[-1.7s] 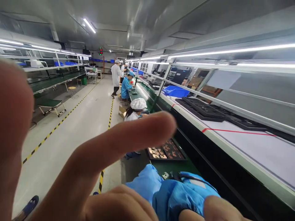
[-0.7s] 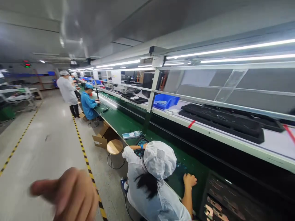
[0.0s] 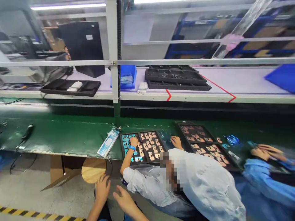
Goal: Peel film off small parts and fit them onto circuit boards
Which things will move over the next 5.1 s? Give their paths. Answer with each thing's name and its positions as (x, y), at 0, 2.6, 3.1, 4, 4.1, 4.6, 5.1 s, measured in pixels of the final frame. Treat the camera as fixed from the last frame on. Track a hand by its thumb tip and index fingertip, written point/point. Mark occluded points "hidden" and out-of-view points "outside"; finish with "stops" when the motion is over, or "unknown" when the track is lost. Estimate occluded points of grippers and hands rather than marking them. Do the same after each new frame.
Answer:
right hand: (114, 194)/(115, 187) (116, 134)/(115, 137) (114, 136)/(114, 139) (117, 137)/(114, 137) (117, 138)/(114, 137) (118, 137)/(116, 137) (121, 137)/(119, 135)

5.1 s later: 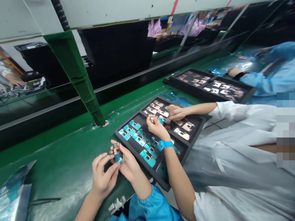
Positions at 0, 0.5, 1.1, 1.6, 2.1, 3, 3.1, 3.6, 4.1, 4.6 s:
small copper-coloured plate with blue film: (118, 153) (119, 150) (116, 153) (110, 153) (113, 154) stops
small copper-coloured plate with blue film: hidden hidden hidden hidden (122, 134) (117, 134) (122, 131) (108, 153) (104, 164) (105, 162)
piece of blue protective film: (119, 160) (121, 164) (96, 156) (95, 158) hidden hidden hidden hidden hidden hidden
left hand: (114, 164)/(118, 164) (116, 168)/(121, 170) (92, 153)/(91, 151) (94, 153)/(92, 150) (92, 152)/(94, 153) (107, 155)/(109, 150) (108, 155)/(108, 148) (100, 152)/(104, 149) (102, 157)/(103, 154) (101, 158)/(103, 155)
right hand: (118, 144)/(112, 142) (145, 118)/(139, 120) (117, 144)/(112, 146) (115, 149)/(111, 143) (125, 144)/(121, 140) (119, 128)/(122, 125) (119, 129)/(122, 127) (108, 145)/(109, 144) (102, 153)/(105, 155) (106, 155)/(105, 152)

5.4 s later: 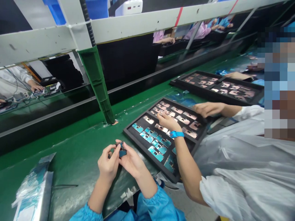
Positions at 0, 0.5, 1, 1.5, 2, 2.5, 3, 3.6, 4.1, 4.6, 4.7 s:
small copper-coloured plate with blue film: (122, 150) (123, 151) (124, 152) (125, 153) (125, 152) (137, 169) (147, 177) (148, 167) (145, 165) (143, 168) (141, 168)
left hand: (115, 152)/(120, 146) (117, 150)/(120, 144) (119, 151)/(121, 147) (119, 153)/(122, 149) (119, 151)/(120, 145) (127, 159)/(128, 156) (136, 168)/(139, 163) (143, 172)/(152, 167) (136, 171)/(151, 164) (131, 169)/(144, 163) (130, 168)/(141, 162)
right hand: (123, 143)/(118, 141) (122, 143)/(119, 147) (125, 143)/(119, 147) (126, 144)/(120, 147) (127, 144)/(122, 146) (139, 157)/(128, 157) (148, 165)/(136, 165) (150, 161)/(138, 159) (177, 108)/(171, 109) (147, 160)/(135, 159) (145, 160)/(134, 158)

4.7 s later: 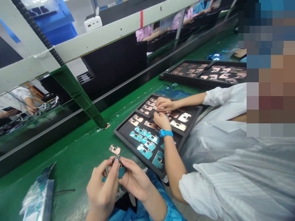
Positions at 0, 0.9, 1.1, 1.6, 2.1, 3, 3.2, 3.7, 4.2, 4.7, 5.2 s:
small copper-coloured plate with blue film: (120, 167) (104, 150) stops
small copper-coloured plate with blue film: hidden (133, 134) (133, 134) (111, 145) (105, 156) (105, 157) (105, 158) (105, 157) (110, 153) (114, 152) (112, 152)
left hand: (111, 168)/(117, 161) (100, 147)/(100, 148) (98, 148)/(97, 147) (93, 149)/(97, 147) (103, 153)/(105, 150) (102, 154)/(103, 151) (102, 155)/(103, 152) (102, 155)/(104, 153) (108, 157)/(110, 156) (113, 163)/(116, 164) (114, 164)/(116, 165)
right hand: (120, 159)/(113, 158) (134, 137)/(132, 134) (134, 137)/(133, 136) (110, 146)/(112, 139) (102, 150)/(105, 151) (104, 152)/(104, 151) (104, 152)/(104, 151) (104, 151)/(105, 151) (110, 148)/(109, 148) (114, 146)/(114, 147) (113, 146)/(113, 146)

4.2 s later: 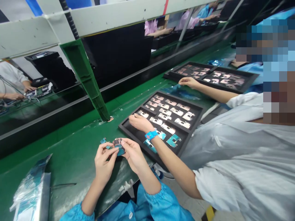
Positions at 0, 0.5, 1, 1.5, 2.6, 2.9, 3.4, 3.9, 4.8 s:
small copper-coloured plate with blue film: (119, 147) (124, 146) (122, 145) (123, 146) (122, 154) (124, 155) (124, 155) (124, 155) hidden
small copper-coloured plate with blue film: hidden hidden hidden hidden hidden hidden (150, 136) (151, 134) (117, 153)
piece of blue protective film: hidden (125, 152) (123, 153) (127, 159) (88, 152) (90, 150) (87, 154) (90, 155) hidden
left hand: (116, 151)/(119, 150) (122, 157)/(126, 158) (123, 158)/(125, 160) (126, 165)/(128, 168) (87, 143)/(84, 143) (90, 145)/(86, 138) (83, 141)/(82, 145) (86, 141)/(86, 143) (112, 150)/(114, 148)
right hand: (121, 141)/(118, 141) (126, 139)/(123, 140) (124, 140)/(121, 140) (124, 139)/(123, 139) (123, 151)/(119, 150) (140, 142)/(135, 138) (151, 138)/(153, 136) (152, 138)/(151, 135) (117, 145)/(113, 147)

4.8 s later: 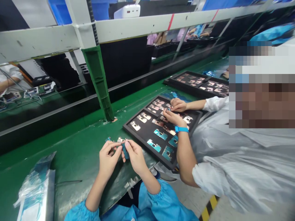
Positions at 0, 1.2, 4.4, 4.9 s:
small copper-coloured plate with blue film: (125, 150) (124, 149) (126, 161) (126, 161)
small copper-coloured plate with blue film: hidden hidden (149, 141) (161, 141)
right hand: (125, 142)/(120, 145) (126, 140)/(117, 142) (149, 140)/(153, 139) (159, 136)/(159, 139)

